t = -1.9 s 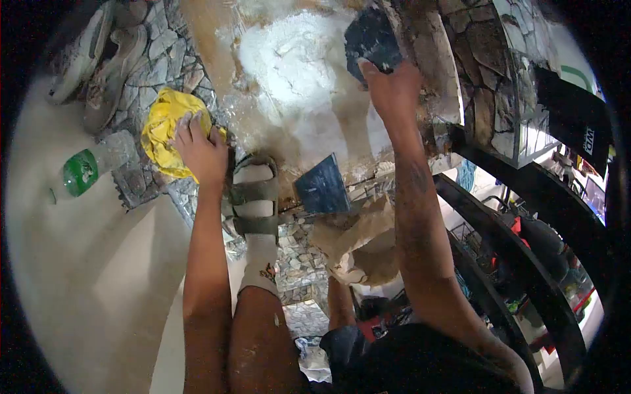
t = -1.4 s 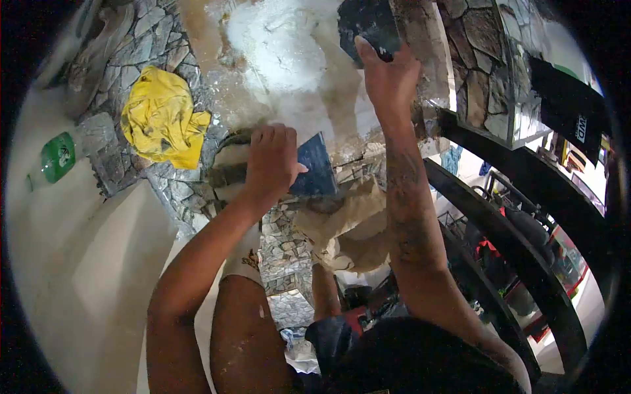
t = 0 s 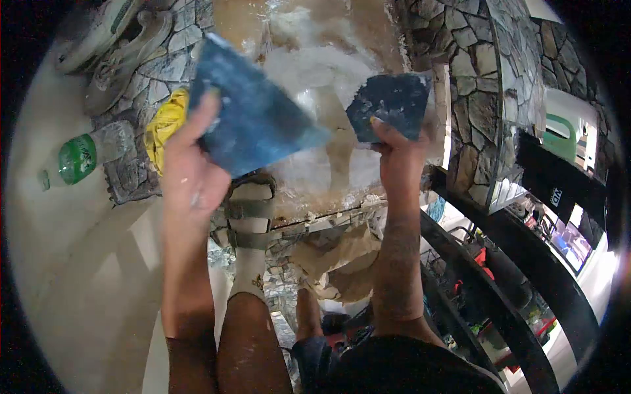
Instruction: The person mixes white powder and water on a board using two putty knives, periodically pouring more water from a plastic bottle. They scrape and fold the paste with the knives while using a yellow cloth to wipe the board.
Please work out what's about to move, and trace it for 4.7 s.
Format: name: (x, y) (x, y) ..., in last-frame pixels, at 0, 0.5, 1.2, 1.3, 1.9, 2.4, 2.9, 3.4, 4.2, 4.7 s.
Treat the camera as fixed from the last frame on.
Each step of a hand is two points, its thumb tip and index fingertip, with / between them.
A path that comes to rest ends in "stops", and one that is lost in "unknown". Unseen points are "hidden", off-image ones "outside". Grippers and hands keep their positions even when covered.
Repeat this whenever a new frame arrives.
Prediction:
dark blue putty knife: (390, 106) (389, 102) (401, 145) (376, 133) (382, 133) (386, 139) (373, 118) (420, 89) (412, 106) (400, 139)
blue putty knife: (246, 110) (345, 105) (336, 80) (336, 84) (351, 141) (343, 92) (334, 111) (330, 101) (222, 122) (232, 132)
left hand: (201, 101)/(221, 87) (343, 117)/(333, 113) (329, 89)/(329, 76) (330, 91)/(336, 82) (342, 123)/(343, 121) (322, 102)/(331, 91) (341, 144)/(349, 138) (317, 114)/(311, 110) (202, 119)/(198, 117) (212, 123)/(199, 116)
right hand: (378, 124)/(386, 113) (371, 129)/(376, 121) (399, 151)/(402, 145) (392, 152)/(396, 145) (384, 160)/(387, 150) (409, 158)/(412, 153) (384, 129)/(399, 124) (418, 106)/(427, 99) (415, 117)/(424, 113) (415, 143)/(422, 137)

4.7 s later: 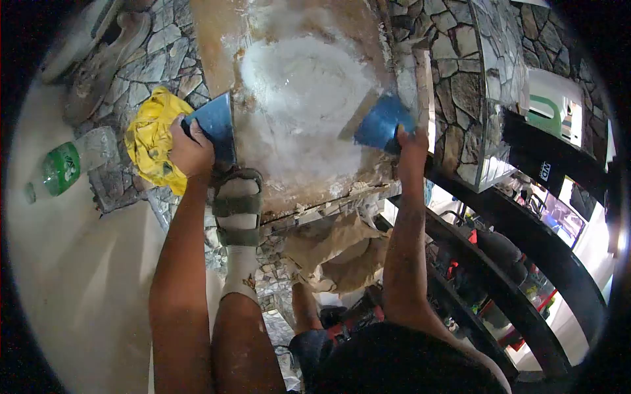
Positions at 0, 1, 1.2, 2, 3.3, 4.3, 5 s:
dark blue putty knife: (385, 124) (408, 65) (437, 64) (422, 125) (360, 231) (367, 189) (366, 202)
blue putty knife: (214, 128) (216, 126) (216, 123) (346, 220) (344, 244) (359, 229) (374, 237)
left hand: (194, 120)/(180, 115) (199, 122)/(182, 116) (200, 121)/(183, 114) (344, 202)/(342, 187) (366, 226)/(361, 228) (357, 223)/(361, 217) (373, 234)/(375, 224)
right hand: (399, 127)/(406, 121) (421, 69)/(413, 63) (446, 67)/(447, 60) (420, 130)/(428, 120) (359, 234)/(358, 230) (356, 199)/(360, 199) (364, 196)/(367, 196)

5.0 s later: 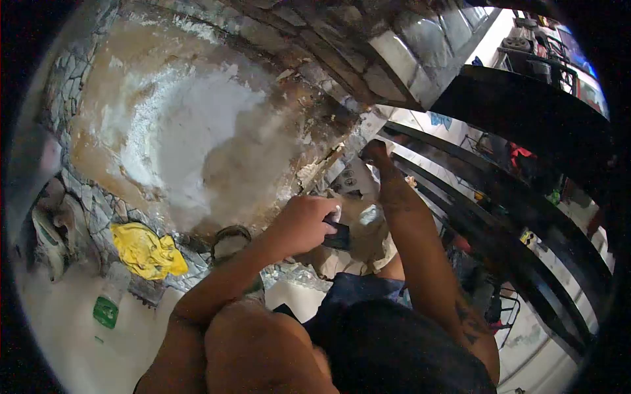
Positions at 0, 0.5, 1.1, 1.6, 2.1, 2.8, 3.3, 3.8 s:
dark blue putty knife: (363, 155) (367, 152) (366, 156) (379, 152) (382, 241) (354, 187) (363, 196) (342, 181)
blue putty knife: (336, 234) (337, 235) (340, 236) (323, 253) (315, 261) (291, 236) (306, 245) (290, 236)
brown paper bag of powder: (355, 236) (355, 236) (355, 236) (355, 236) (355, 236) (355, 236) (373, 233) (390, 221)
left hand: (333, 232)/(331, 217) (333, 233)/(330, 219) (333, 231)/(332, 217) (331, 244)/(341, 224) (323, 251)/(347, 230) (296, 222)/(329, 191) (314, 237)/(335, 201) (290, 225)/(313, 192)
right hand: (356, 150)/(361, 147) (360, 152)/(366, 150) (361, 154)/(367, 153) (389, 163)/(394, 160) (385, 252)/(395, 243) (300, 288)/(302, 275) (322, 298)/(326, 287) (357, 284)/(361, 274)

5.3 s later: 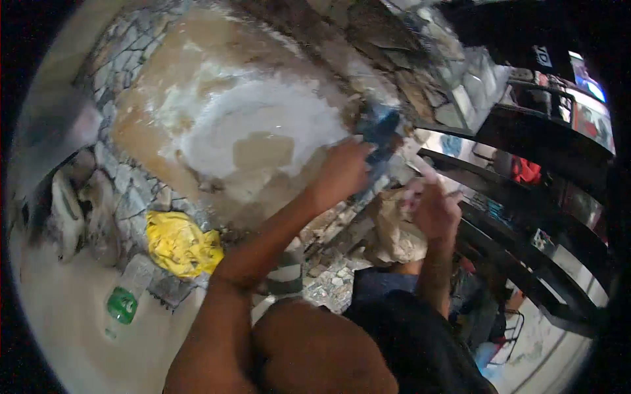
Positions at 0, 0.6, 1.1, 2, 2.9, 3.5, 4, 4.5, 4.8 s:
dark blue putty knife: (380, 126) (378, 123) (378, 123) (378, 123) (378, 123) (378, 123) (393, 126) (363, 141) (353, 172)
blue putty knife: (373, 167) (367, 167) (363, 166) (363, 166) (363, 166) (363, 166) (363, 166) (365, 173) (353, 174)
yellow cloth: (182, 244) (172, 248) (131, 219) (78, 153) (118, 143) stops
left hand: (362, 172)/(371, 148) (244, 148)/(229, 113) (161, 173)/(131, 152) (47, 169)/(60, 155) (346, 242)/(352, 224) (360, 200)/(365, 183) (386, 114)/(385, 110) (350, 159)/(342, 152) (341, 207)/(335, 203)
right hand: (452, 196)/(418, 161) (169, 233)/(162, 224) (147, 198)/(150, 181) (102, 230)/(79, 205) (377, 131)/(391, 105) (389, 169)/(400, 176) (356, 199)/(361, 191) (352, 204)/(351, 199) (365, 201)/(357, 178)

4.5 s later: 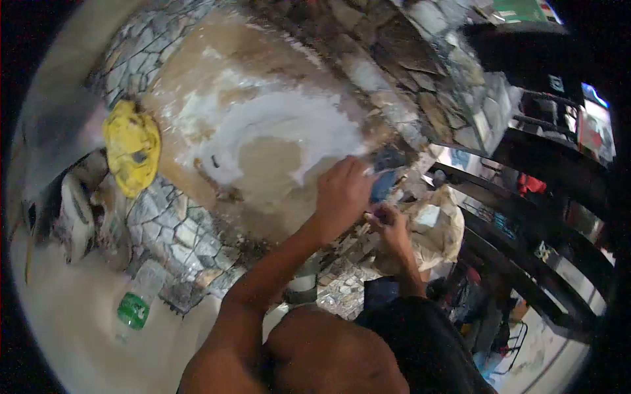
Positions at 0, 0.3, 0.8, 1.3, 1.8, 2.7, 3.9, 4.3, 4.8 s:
dark blue putty knife: (386, 161) (374, 188) (385, 183) (337, 172) (353, 165) (301, 156) (292, 169) (291, 150) (273, 157)
blue putty knife: (382, 187) (372, 189) (354, 192) (378, 176) stops
left hand: (373, 177)/(366, 170) (361, 222)/(356, 218) (364, 214)/(355, 216) (371, 290)/(378, 279) (370, 288)/(374, 278) (370, 286)/(376, 278) (363, 285)/(376, 280) stops
right hand: (368, 217)/(368, 213) (384, 216)/(376, 193) (399, 188)/(392, 180) (351, 170)/(346, 154) (365, 159)/(368, 154) (299, 162)/(306, 147) (288, 159)/(297, 156) (304, 168)/(298, 154) (290, 166)/(291, 157)

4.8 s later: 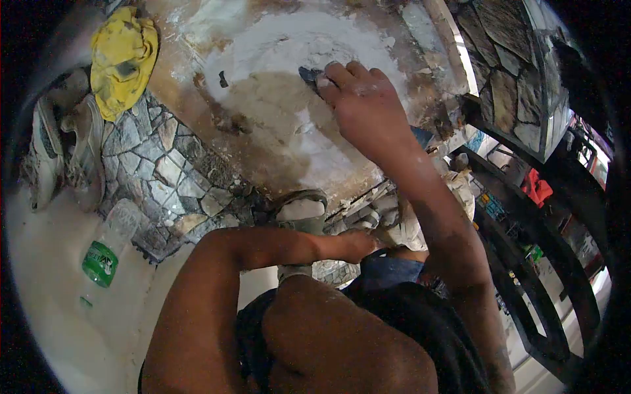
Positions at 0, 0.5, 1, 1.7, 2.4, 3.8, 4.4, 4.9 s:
dark blue putty knife: (315, 79) (341, 77) (329, 95) (357, 102) (342, 106) (380, 152) (368, 138) (385, 125)
plastic bottle with green label: (101, 262) (101, 262) (101, 262) (101, 262) (88, 247) (226, 125) (224, 119) (217, 108)
left hand: (364, 257)/(378, 250) (348, 233)/(338, 214) (216, 219)/(205, 217) (139, 214)/(145, 212) (99, 219)/(97, 228) (203, 148)/(191, 99) (194, 147)/(180, 95) (195, 137)/(175, 94)
right hand: (332, 97)/(335, 86) (364, 97)/(341, 80) (344, 107)/(330, 91) (369, 116)/(358, 105) (365, 117)/(350, 102) (383, 168)/(383, 146) (374, 147)/(379, 124) (399, 118)/(406, 113)

